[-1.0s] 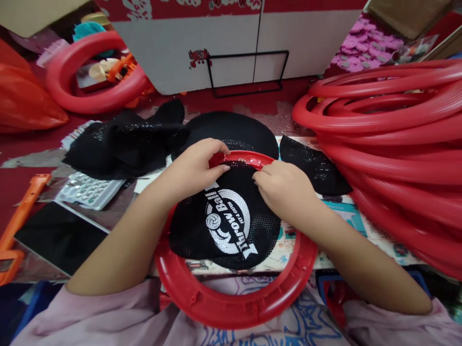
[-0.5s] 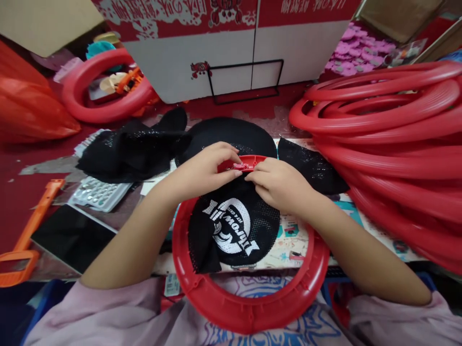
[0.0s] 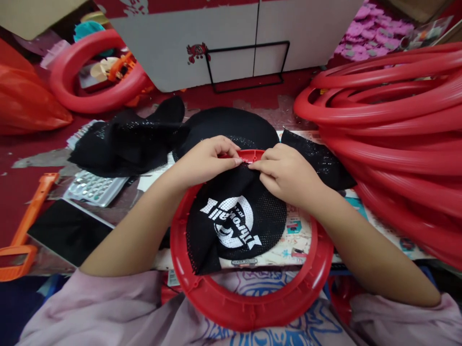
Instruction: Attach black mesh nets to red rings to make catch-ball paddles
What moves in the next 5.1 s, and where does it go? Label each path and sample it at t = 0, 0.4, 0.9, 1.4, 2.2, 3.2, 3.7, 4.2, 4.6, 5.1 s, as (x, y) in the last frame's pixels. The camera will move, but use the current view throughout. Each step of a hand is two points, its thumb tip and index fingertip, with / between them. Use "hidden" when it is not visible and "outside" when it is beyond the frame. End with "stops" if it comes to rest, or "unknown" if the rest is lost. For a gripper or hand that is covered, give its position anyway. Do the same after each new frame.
left hand: (242, 162)/(238, 165) (232, 165)/(228, 171) (230, 164)/(225, 170) (227, 166)/(223, 170) (232, 164)/(242, 161) (235, 166)/(246, 164) (229, 164)/(237, 162) (228, 166)/(229, 160) (233, 162)/(231, 167) (233, 158)/(229, 164)
right hand: (259, 169)/(250, 170) (255, 177)/(250, 178) (255, 170)/(251, 171) (254, 170)/(249, 171) (259, 165)/(253, 170) (258, 161)/(254, 166) (262, 180)/(261, 185) (258, 177)/(247, 176) (258, 174)/(246, 170) (258, 172)/(246, 168)

